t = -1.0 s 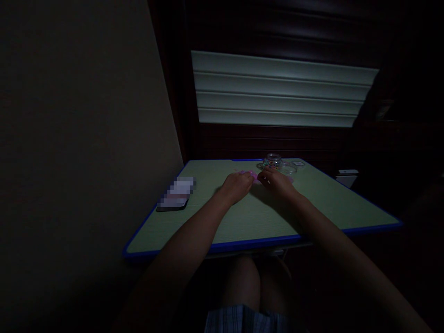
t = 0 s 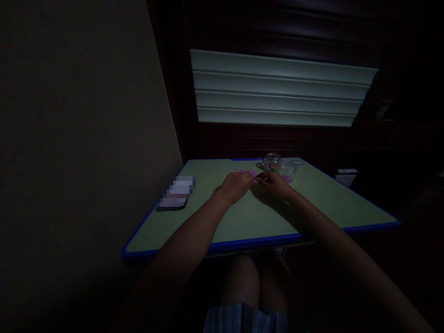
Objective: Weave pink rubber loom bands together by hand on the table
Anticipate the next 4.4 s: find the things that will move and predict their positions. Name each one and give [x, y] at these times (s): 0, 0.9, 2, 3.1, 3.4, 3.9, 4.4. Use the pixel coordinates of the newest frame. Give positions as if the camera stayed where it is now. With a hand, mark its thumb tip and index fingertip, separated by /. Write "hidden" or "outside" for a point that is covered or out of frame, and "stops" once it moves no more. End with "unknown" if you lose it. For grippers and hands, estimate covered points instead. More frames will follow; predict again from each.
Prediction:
pink rubber loom band: [255, 179] [256, 179] [256, 180] [256, 179] [256, 180] [258, 180] [285, 167]
right hand: [257, 180]/[254, 181] [263, 180]/[259, 181] [262, 181]/[258, 181] [260, 182]/[257, 177] [262, 182]/[259, 182] [263, 181]/[260, 181] [289, 166]/[289, 169]

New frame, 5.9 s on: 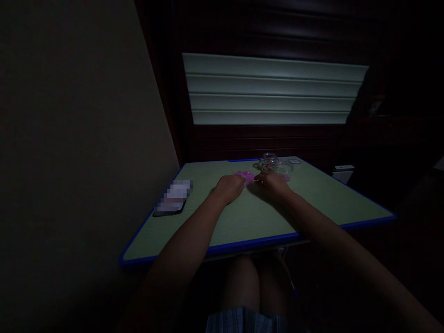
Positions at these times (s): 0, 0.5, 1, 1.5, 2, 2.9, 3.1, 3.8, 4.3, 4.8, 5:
left hand: [244, 184]/[242, 185] [241, 180]/[244, 180] [238, 178]/[238, 179] [237, 179]/[238, 181] [237, 180]/[239, 183] [239, 181]/[240, 182] [242, 182]/[243, 182] stops
right hand: [258, 182]/[255, 181] [251, 176]/[249, 177] [251, 175]/[248, 173] [249, 181]/[246, 176] [252, 180]/[247, 178] [253, 177]/[251, 178] [253, 176]/[252, 177] [251, 180]/[250, 180] [252, 177]/[249, 177] [251, 178]/[251, 183] [251, 178]/[251, 183]

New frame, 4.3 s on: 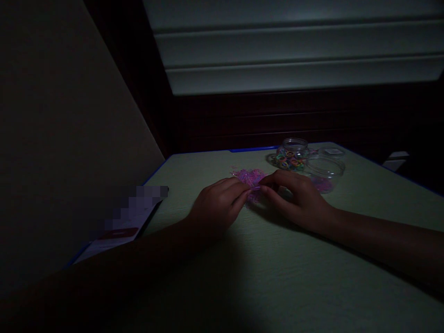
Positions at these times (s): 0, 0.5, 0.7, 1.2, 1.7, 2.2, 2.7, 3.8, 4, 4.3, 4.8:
right hand: [266, 191]/[260, 189] [264, 192]/[263, 199] [264, 193]/[263, 200] [263, 194]/[257, 195] [261, 197]/[254, 193] [261, 196]/[257, 196] stops

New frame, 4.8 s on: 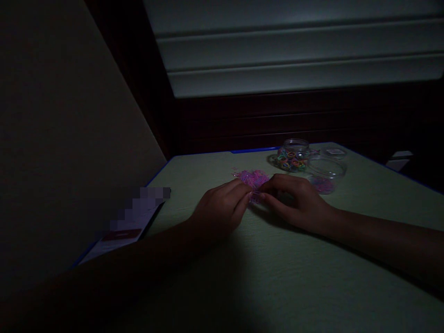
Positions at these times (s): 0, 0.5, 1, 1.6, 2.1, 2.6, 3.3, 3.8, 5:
pink rubber loom band: [255, 192] [257, 194] [272, 184] [328, 146] [325, 154] hidden hidden hidden hidden
right hand: [264, 199]/[260, 197] [267, 197]/[262, 197] [280, 190]/[277, 187] [338, 144]/[337, 150] [330, 153]/[329, 159] [323, 152]/[323, 159] [267, 205]/[268, 206] [267, 203]/[263, 203] [266, 205]/[263, 203]

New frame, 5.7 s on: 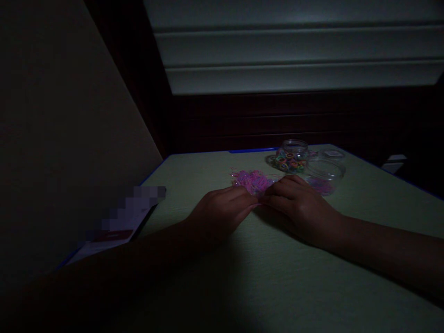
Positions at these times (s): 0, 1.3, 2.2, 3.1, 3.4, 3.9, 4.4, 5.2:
right hand: [267, 210]/[261, 206] [264, 206]/[260, 205] [264, 206]/[263, 206] [264, 207]/[261, 205] [262, 211]/[257, 193] [264, 209]/[256, 202] [266, 204]/[261, 203] [265, 204]/[262, 203]

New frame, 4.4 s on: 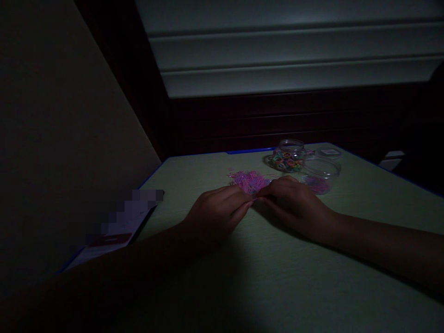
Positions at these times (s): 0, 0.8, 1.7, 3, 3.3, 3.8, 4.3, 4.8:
pink rubber loom band: [254, 199] [253, 199] [253, 199] [253, 198] [255, 199] [274, 181] [319, 151] hidden
right hand: [263, 203]/[258, 203] [262, 204]/[259, 203] [262, 204]/[261, 203] [264, 204]/[261, 203] [266, 207]/[264, 206] [283, 188]/[280, 187] [316, 152]/[320, 161] [316, 154]/[316, 163]

